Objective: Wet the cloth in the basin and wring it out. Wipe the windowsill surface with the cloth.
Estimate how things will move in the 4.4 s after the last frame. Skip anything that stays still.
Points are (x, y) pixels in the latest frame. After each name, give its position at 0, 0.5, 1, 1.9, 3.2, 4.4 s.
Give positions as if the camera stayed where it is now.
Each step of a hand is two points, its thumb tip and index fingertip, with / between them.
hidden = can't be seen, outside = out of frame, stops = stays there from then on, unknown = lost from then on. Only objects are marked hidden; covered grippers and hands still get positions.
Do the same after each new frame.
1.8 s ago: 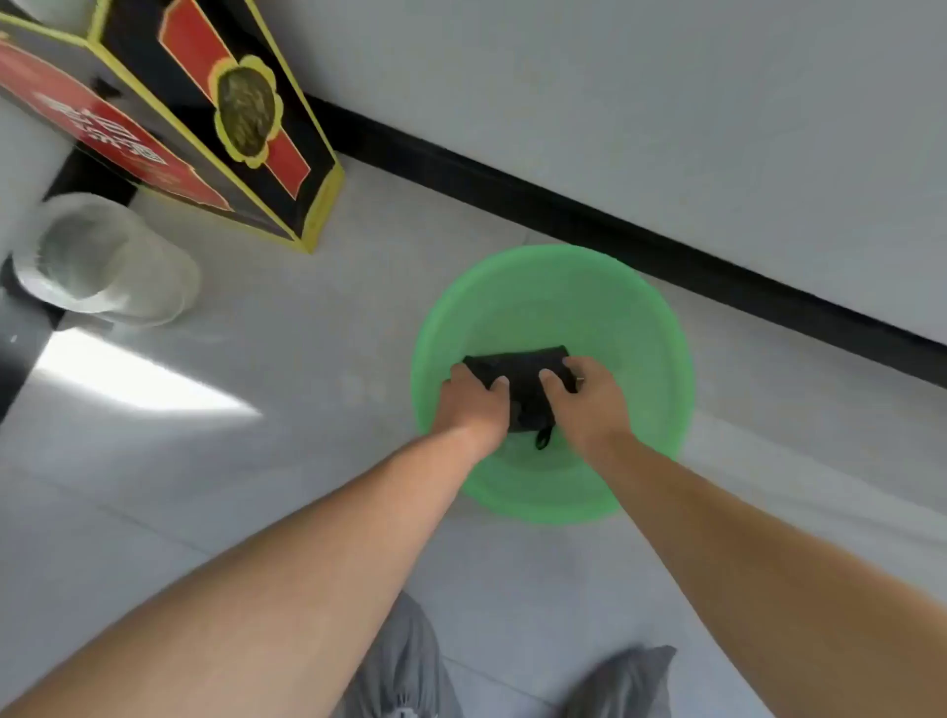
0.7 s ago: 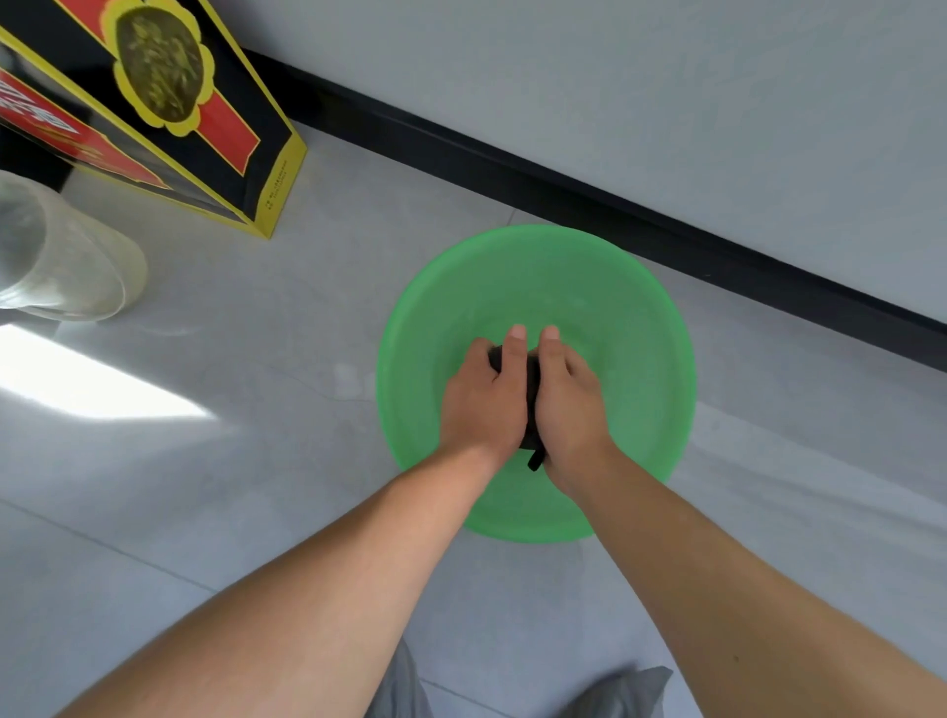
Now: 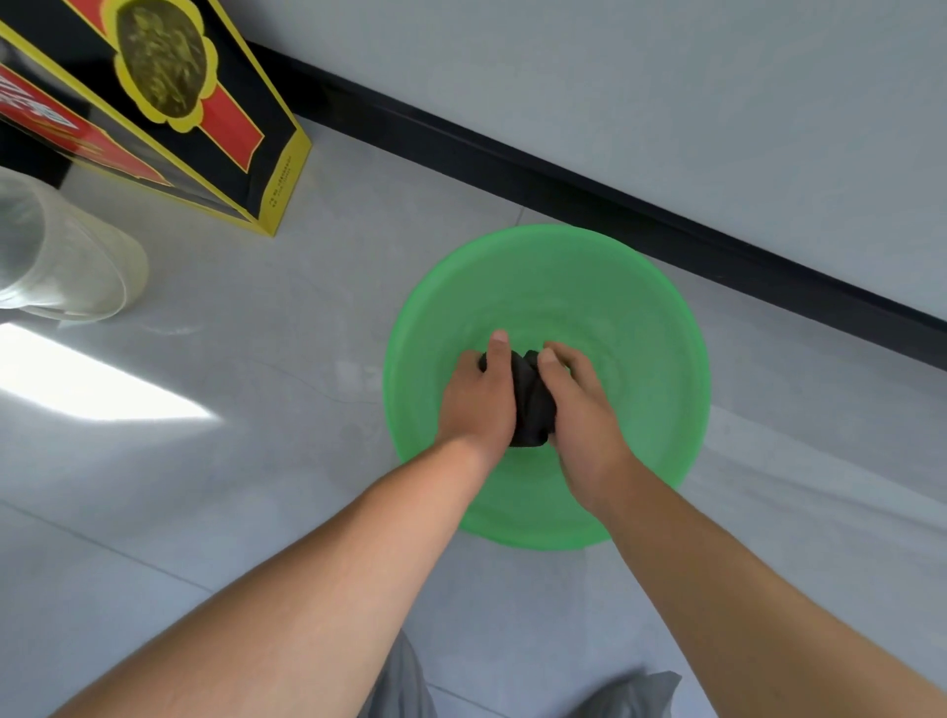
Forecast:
dark gray cloth: (528, 397) (542, 386) (535, 415) (576, 400) hidden hidden
left hand: (501, 329)/(507, 365) (527, 325)/(529, 359) (516, 328)/(525, 377) (571, 362)/(522, 352) unknown
right hand: (534, 354)/(533, 345) (539, 327)/(523, 356) (533, 358)/(547, 378) (601, 315)/(589, 350) unknown

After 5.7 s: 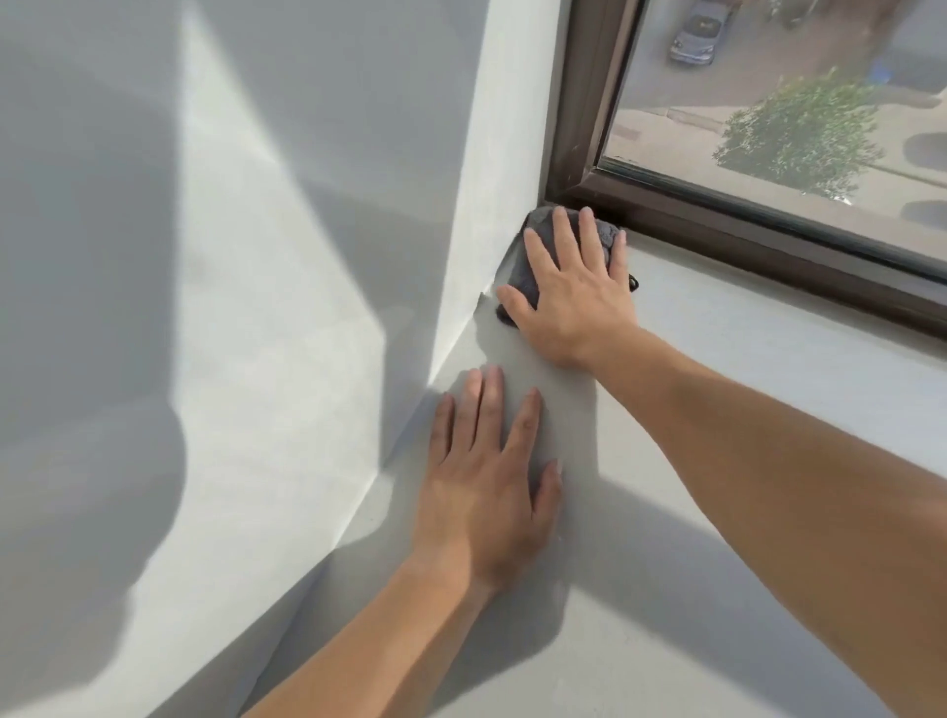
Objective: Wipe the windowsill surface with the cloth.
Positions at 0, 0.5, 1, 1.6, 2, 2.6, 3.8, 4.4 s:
dark gray cloth: (562, 261) (576, 281) (580, 325) (633, 372) (574, 396) (673, 495) (474, 520) (546, 548)
left hand: (549, 458)/(525, 386) (538, 510)/(516, 433) (532, 516)/(502, 455) (497, 563)/(489, 487) (471, 599)/(461, 537) (429, 701)/(430, 627) outside/(413, 689) outside
right hand: (502, 289)/(533, 232) (523, 303)/(553, 249) (528, 353)/(558, 290) (571, 395)/(610, 328) (517, 418)/(550, 348) (596, 519)/(642, 437) (412, 564)/(449, 466) (497, 612)/(502, 501)

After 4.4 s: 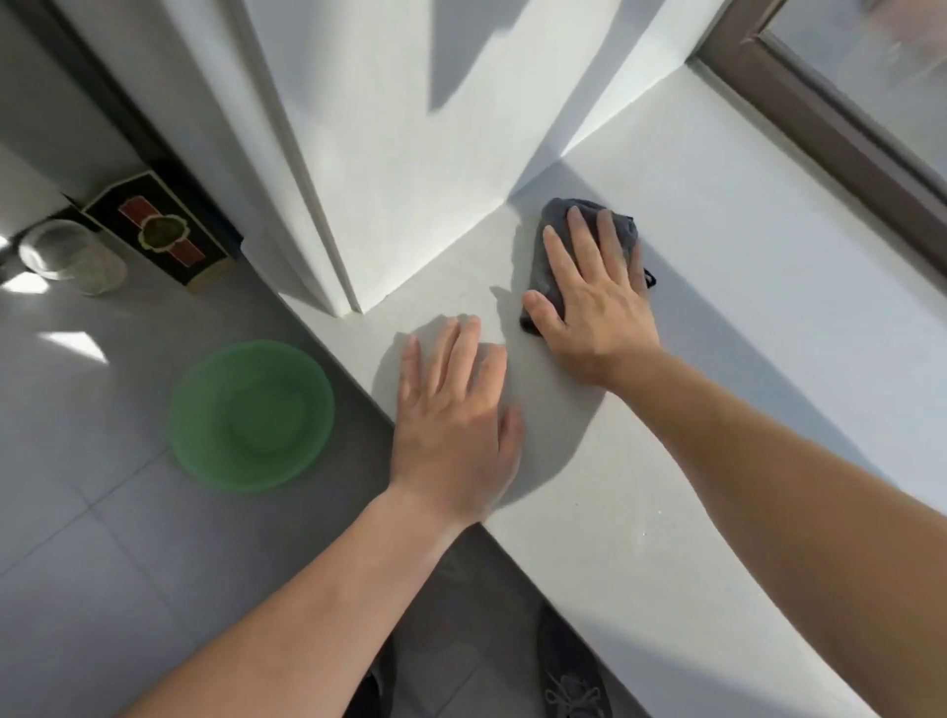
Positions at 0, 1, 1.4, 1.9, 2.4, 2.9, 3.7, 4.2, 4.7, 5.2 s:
dark gray cloth: (583, 264) (558, 252) (446, 324) (458, 348) (464, 403) (585, 319) (837, 191) (808, 187) (799, 225) (777, 241)
left hand: (509, 403)/(493, 351) (612, 501)/(556, 446) (623, 497)/(573, 444) (648, 529)/(594, 471) (651, 555)/(598, 495) (601, 469)/(549, 411) (707, 287)/(695, 240) (690, 299)/(678, 254) (674, 300)/(663, 256) (641, 322)/(639, 278)
right hand: (533, 290)/(558, 231) (535, 299)/(510, 230) (445, 378)/(396, 315) (458, 410)/(405, 351) (481, 460)/(420, 409) (556, 372)/(537, 303) (798, 190)/(828, 161) (759, 186)/(795, 155) (751, 230)/(787, 194) (727, 250)/(766, 212)

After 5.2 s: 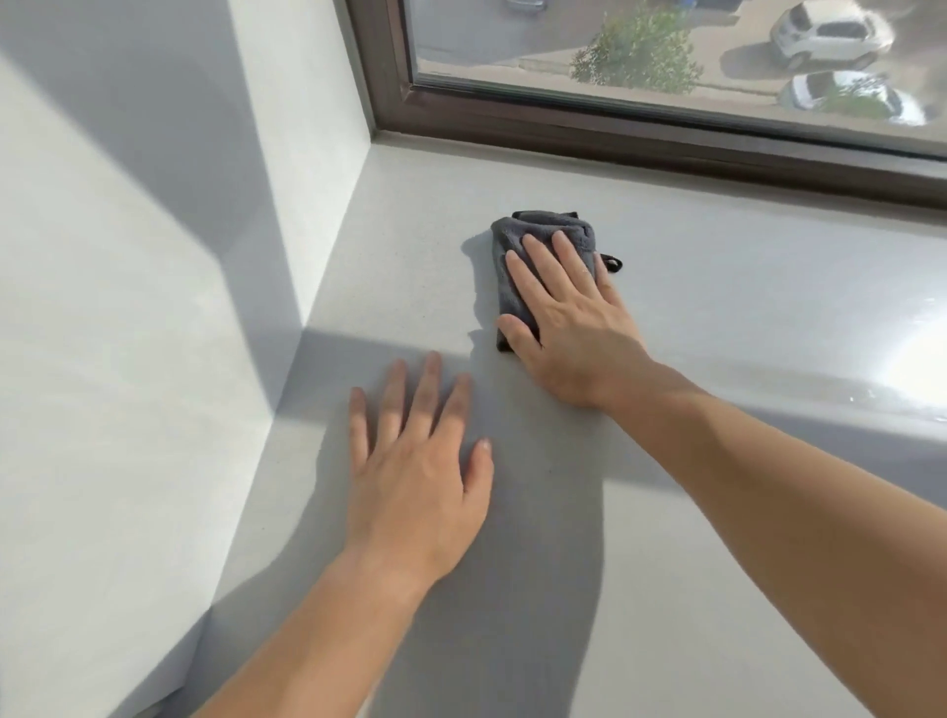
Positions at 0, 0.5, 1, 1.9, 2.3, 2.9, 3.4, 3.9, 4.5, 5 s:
dark gray cloth: (545, 275) (631, 275) (646, 276) (665, 340) (640, 380) (526, 441) (487, 474) (504, 536) (700, 454) (695, 382)
left hand: (478, 443)/(457, 386) (498, 444)/(473, 382) (477, 440)/(451, 383) (478, 444)/(448, 368) (452, 546)/(434, 459) (429, 501)/(427, 431) (388, 516)/(402, 447) (408, 501)/(402, 440) (498, 477)/(487, 426) (507, 420)/(492, 372)
right hand: (509, 313)/(520, 251) (563, 287)/(605, 233) (587, 299)/(609, 244) (613, 364)/(636, 302) (597, 404)/(620, 340) (492, 492)/(502, 416) (456, 542)/(458, 465) (488, 612)/(483, 531) (655, 489)/(673, 418) (637, 411)/(662, 346)

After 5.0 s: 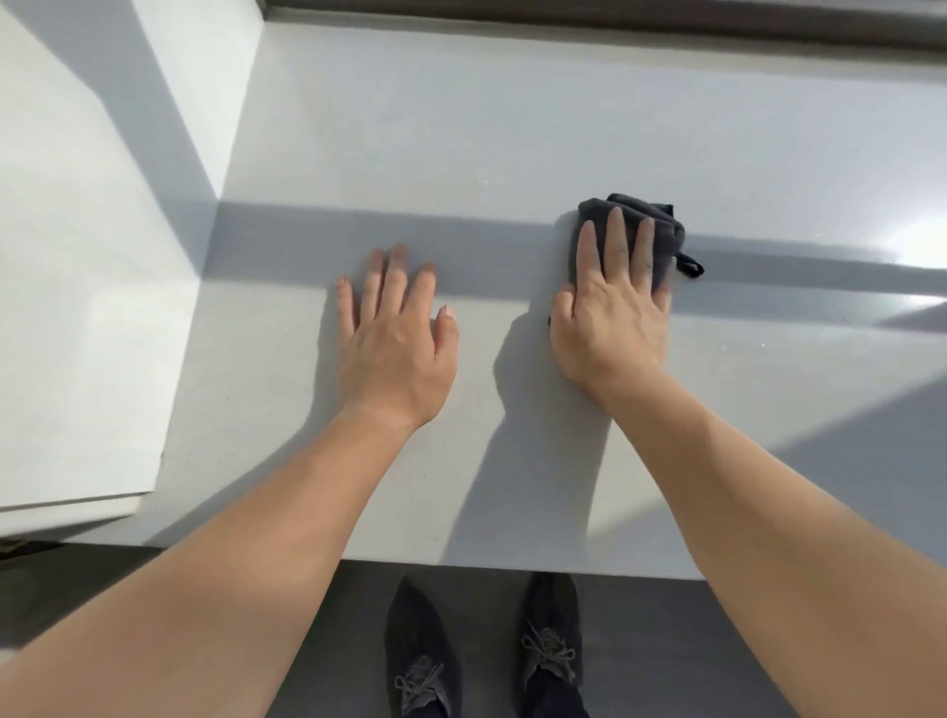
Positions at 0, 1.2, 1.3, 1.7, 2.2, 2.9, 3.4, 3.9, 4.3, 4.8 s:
dark gray cloth: (623, 255) (513, 136) (601, 114) (525, 91) (644, 117) (787, 134) (746, 196) (710, 304) (716, 380) (716, 477)
left hand: (438, 309)/(423, 269) (448, 219)/(425, 174) (460, 223)/(434, 175) (490, 249)/(462, 195) (505, 257)/(474, 197) (625, 338)/(576, 287) (608, 328)/(561, 273) (601, 317)/(558, 259) (627, 436)/(596, 367) (614, 463)/(580, 391)
right hand: (569, 290)/(591, 225) (500, 166)/(487, 111) (567, 142)/(569, 91) (507, 121)/(500, 70) (619, 148)/(623, 90) (732, 171)/(742, 112) (707, 242)/(703, 181) (690, 369)/(671, 300) (695, 444)/(681, 371) (703, 555)/(679, 478)

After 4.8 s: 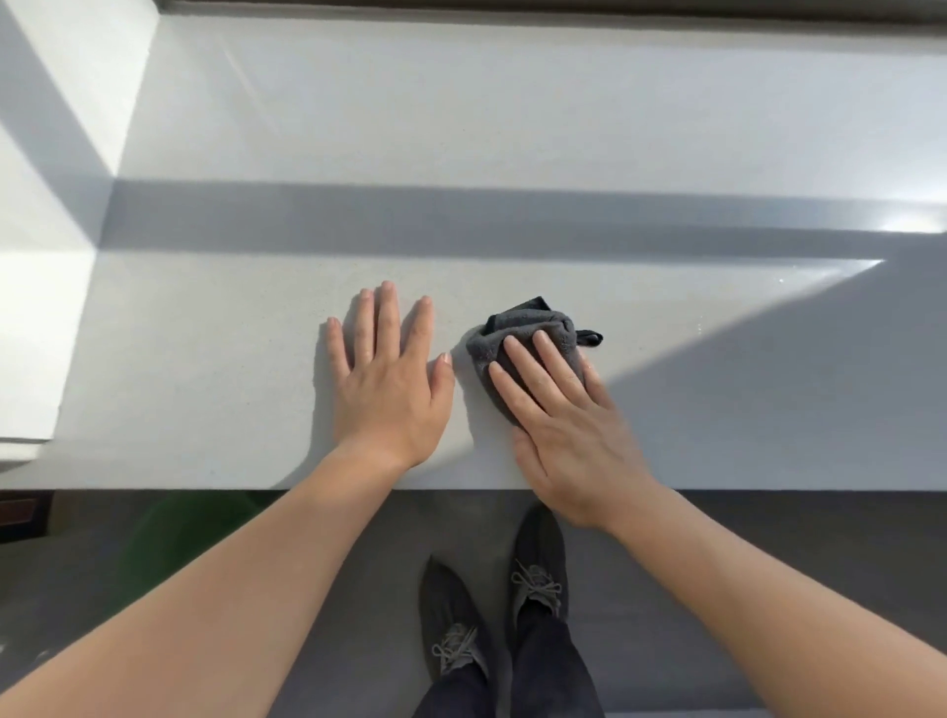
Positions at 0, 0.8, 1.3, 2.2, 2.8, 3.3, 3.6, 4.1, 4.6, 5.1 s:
dark gray cloth: (528, 361) (613, 379) (584, 260) (599, 98) (676, 40) (741, 62) (740, 91) (754, 129) (741, 199) (672, 307)
left hand: (439, 354)/(417, 299) (481, 357)/(465, 305) (486, 353)/(466, 300) (553, 198)/(535, 158) (564, 199)/(542, 154) (563, 206)/(538, 164) (562, 213)/(540, 196) (604, 258)/(567, 219) (605, 240)/(565, 206) (592, 304)/(561, 268)
right hand: (518, 427)/(500, 366) (589, 431)/(589, 366) (575, 310)/(556, 256) (585, 140)/(563, 91) (656, 71)/(650, 25) (702, 92)/(710, 45) (712, 124)/(706, 77) (727, 162)/(722, 118) (702, 235)/(704, 188) (651, 363)/(643, 303)

